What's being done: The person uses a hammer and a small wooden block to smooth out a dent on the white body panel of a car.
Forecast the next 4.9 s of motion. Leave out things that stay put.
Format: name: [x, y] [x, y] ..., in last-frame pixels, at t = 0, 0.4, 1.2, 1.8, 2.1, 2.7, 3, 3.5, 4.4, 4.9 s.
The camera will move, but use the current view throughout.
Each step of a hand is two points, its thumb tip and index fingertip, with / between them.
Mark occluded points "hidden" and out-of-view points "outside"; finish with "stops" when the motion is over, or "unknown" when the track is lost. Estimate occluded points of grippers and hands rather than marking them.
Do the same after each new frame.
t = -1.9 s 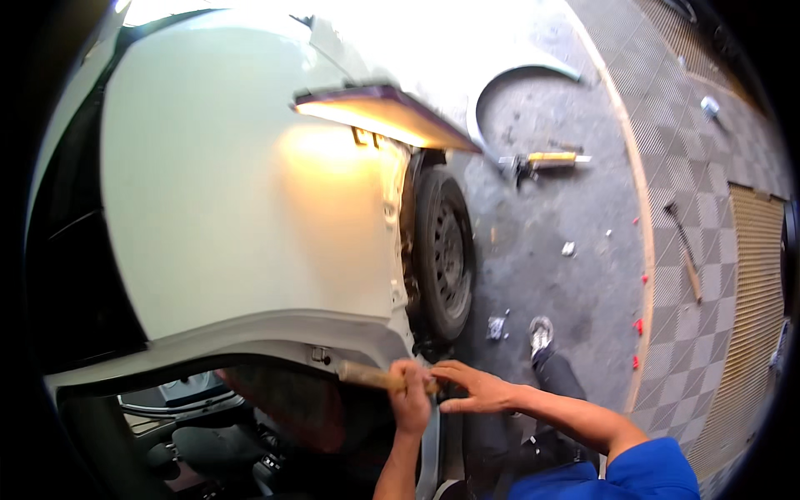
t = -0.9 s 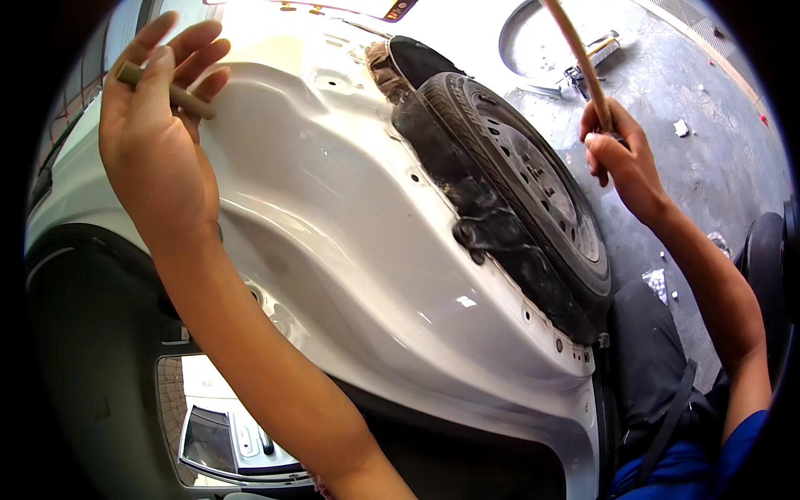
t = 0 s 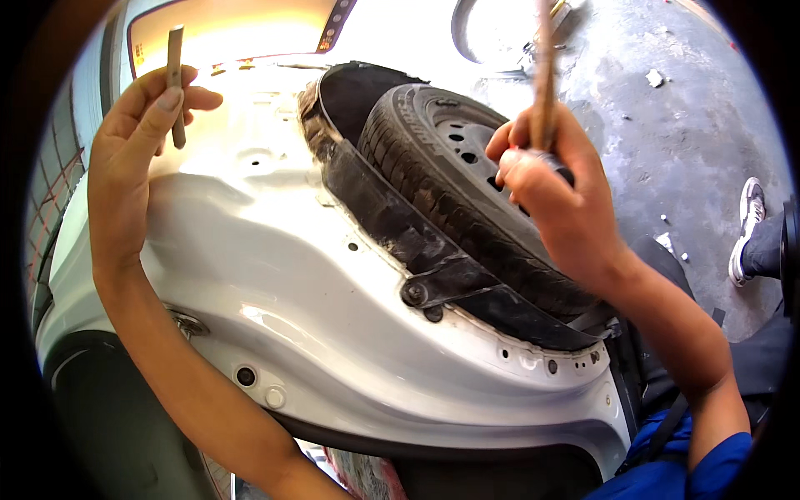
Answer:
wooden-handled hammer: [545, 75] [505, 103] [524, 54] [452, 87] [462, 105] [549, 61] [578, 44] [406, 94] [501, 82] [557, 36]
small wooden tap-down stick: [175, 85] [187, 101] [205, 98] [213, 101] [211, 106] [211, 106] [205, 101] [210, 105] [210, 107] [203, 106]
left hand: [172, 90]/[190, 76] [197, 103]/[205, 94] [212, 96]/[218, 94] [221, 98]/[224, 91] [216, 99]/[225, 91] [218, 106]/[226, 97] [214, 103]/[225, 91] [218, 103]/[226, 96] [220, 105]/[228, 99] [213, 108]/[224, 100]
right hand: [518, 151]/[523, 141] [502, 176]/[511, 158] [506, 125]/[509, 103] [482, 157]/[484, 132] [481, 171]/[481, 142] [495, 154]/[493, 134] [500, 133]/[503, 114] [479, 187]/[480, 162] [493, 157]/[489, 137] [519, 129]/[509, 102]

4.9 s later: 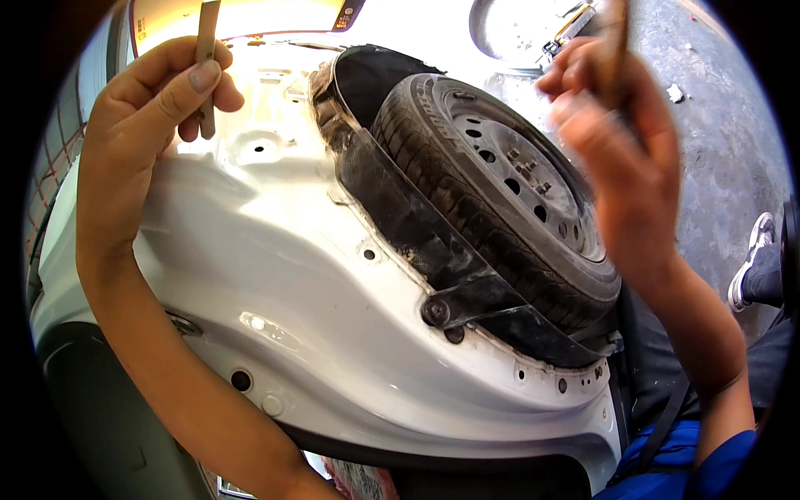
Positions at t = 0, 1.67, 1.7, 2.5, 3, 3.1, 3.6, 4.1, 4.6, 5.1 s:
wooden-handled hammer: [615, 37] [642, 29] [658, 35] [444, 91] [637, 35] [557, 63] [564, 26] [472, 112] [580, 12] [479, 88]
left hand: [218, 71]/[231, 65] [213, 64]/[225, 60] [217, 67]/[228, 63] [223, 79]/[233, 74] [236, 70]/[244, 67] [227, 70]/[235, 69] [229, 69]/[236, 67] [227, 69]/[236, 67] [227, 58]/[232, 58] [224, 63]/[229, 62]
right hand: [565, 128]/[555, 97] [549, 113]/[551, 91] [544, 121]/[547, 99] [508, 159]/[501, 131] [557, 96]/[550, 77] [534, 129]/[526, 103] [531, 110]/[527, 85] [503, 152]/[503, 132] [513, 92]/[516, 71] [489, 118]/[487, 101]

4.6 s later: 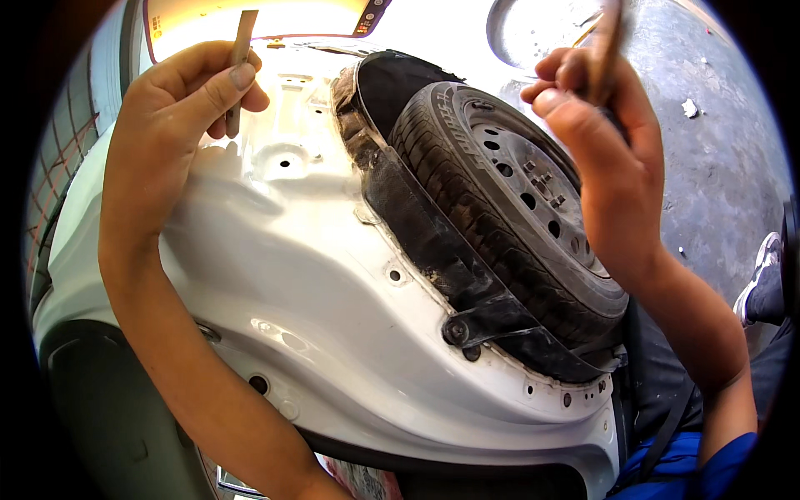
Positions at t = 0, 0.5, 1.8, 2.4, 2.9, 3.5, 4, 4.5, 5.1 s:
wooden-handled hammer: [608, 44] [505, 113] [552, 73] [643, 40] [504, 77] [436, 89] [638, 83] [490, 104] [535, 184]
small wooden tap-down stick: [238, 72] [233, 79] [251, 73] [241, 69] [243, 73] [244, 76] [236, 56] [274, 89] [275, 94]
left hand: [253, 70]/[256, 68] [249, 75]/[253, 72] [260, 67]/[264, 67] [257, 64]/[262, 64] [259, 68]/[263, 69] [259, 70]/[263, 74] [257, 59]/[260, 52] [291, 85]/[286, 81] [287, 90]/[285, 95]
right hand: [538, 121]/[542, 99] [513, 144]/[512, 126] [529, 138]/[532, 113] [552, 106]/[546, 89] [521, 151]/[520, 131] [509, 162]/[507, 143] [550, 151]/[553, 139] [531, 204]/[537, 185] [544, 184]/[550, 166]

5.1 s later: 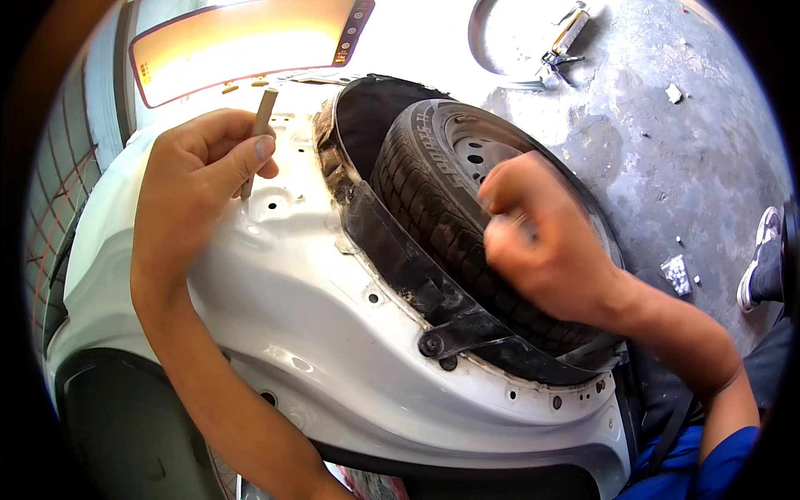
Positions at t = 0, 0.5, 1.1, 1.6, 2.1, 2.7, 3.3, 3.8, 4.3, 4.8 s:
wooden-handled hammer: [500, 200] [568, 35] [595, 112] [659, 216] [608, 230] [479, 215] [695, 236] [578, 222] [670, 191] [690, 207]
small wooden tap-down stick: [258, 141] [185, 132] [196, 139] [207, 120] [210, 119] [233, 129] [236, 127] [237, 128] [251, 125] [234, 117]
left hand: [266, 138]/[267, 140] [191, 121]/[202, 119] [206, 126]/[216, 152] [224, 109]/[219, 143] [218, 112]/[219, 143] [248, 127]/[240, 146] [251, 123]/[240, 144] [256, 131]/[245, 149] [262, 124]/[253, 148] [256, 123]/[251, 146]
right hand: [509, 198]/[514, 180] [561, 137]/[563, 128] [612, 190]/[620, 198] [621, 307]/[630, 302] [608, 366]/[625, 356] [523, 311]/[547, 285] [552, 277]/[574, 252] [554, 247]/[572, 220] [621, 222]/[629, 180] [612, 184]/[630, 156]

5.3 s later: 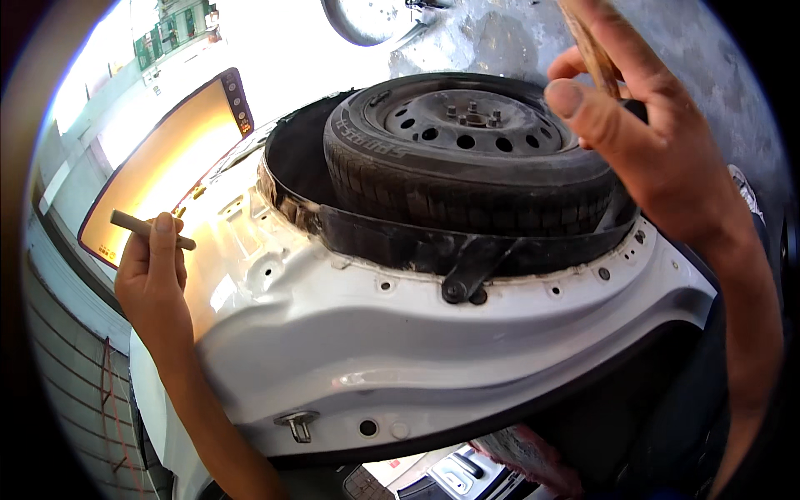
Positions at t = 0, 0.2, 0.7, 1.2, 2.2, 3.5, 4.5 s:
wooden-handled hammer: [590, 50] [636, 72] hidden [586, 159] [567, 70] [616, 75] [326, 178]
small wooden tap-down stick: [152, 230] [150, 223] [154, 306] [155, 294] [156, 287] [160, 300] [161, 295]
left hand: [159, 216]/[175, 224] [157, 215]/[168, 226] [152, 288]/[166, 297] [161, 283]/[172, 305] [164, 280]/[174, 304] [167, 295]/[177, 316] [165, 289]/[175, 306]
right hand: [559, 104]/[554, 34] [640, 186]/[624, 120] [766, 150]/[757, 150] [646, 260]/[645, 247] [539, 64]/[499, 85] outside/[491, 83] [403, 307]/[435, 288]

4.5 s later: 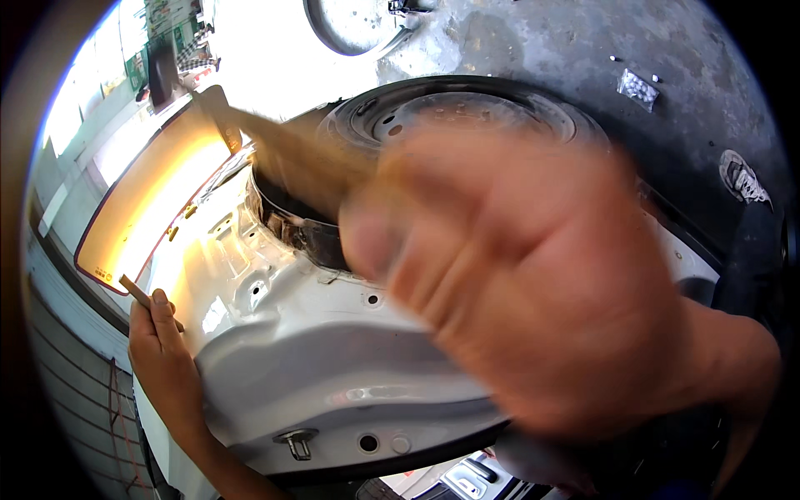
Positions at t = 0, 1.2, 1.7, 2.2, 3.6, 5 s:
wooden-handled hammer: [300, 162] [339, 197] [522, 190] [306, 309] [344, 347] [346, 298]
small wooden tap-down stick: [150, 304] [134, 311] [134, 318] [143, 333] [163, 356] [162, 351]
left hand: [153, 297]/[165, 315] [135, 298]/[151, 316] [138, 315]/[152, 332] [144, 323]/[160, 344] [162, 333]/[178, 347] [168, 341]/[183, 353]
right hand: [392, 300]/[428, 277] [419, 290]/[454, 290] [402, 357]/[446, 336] [394, 357]/[452, 341] [444, 374]/[506, 363] [435, 352]/[492, 347]

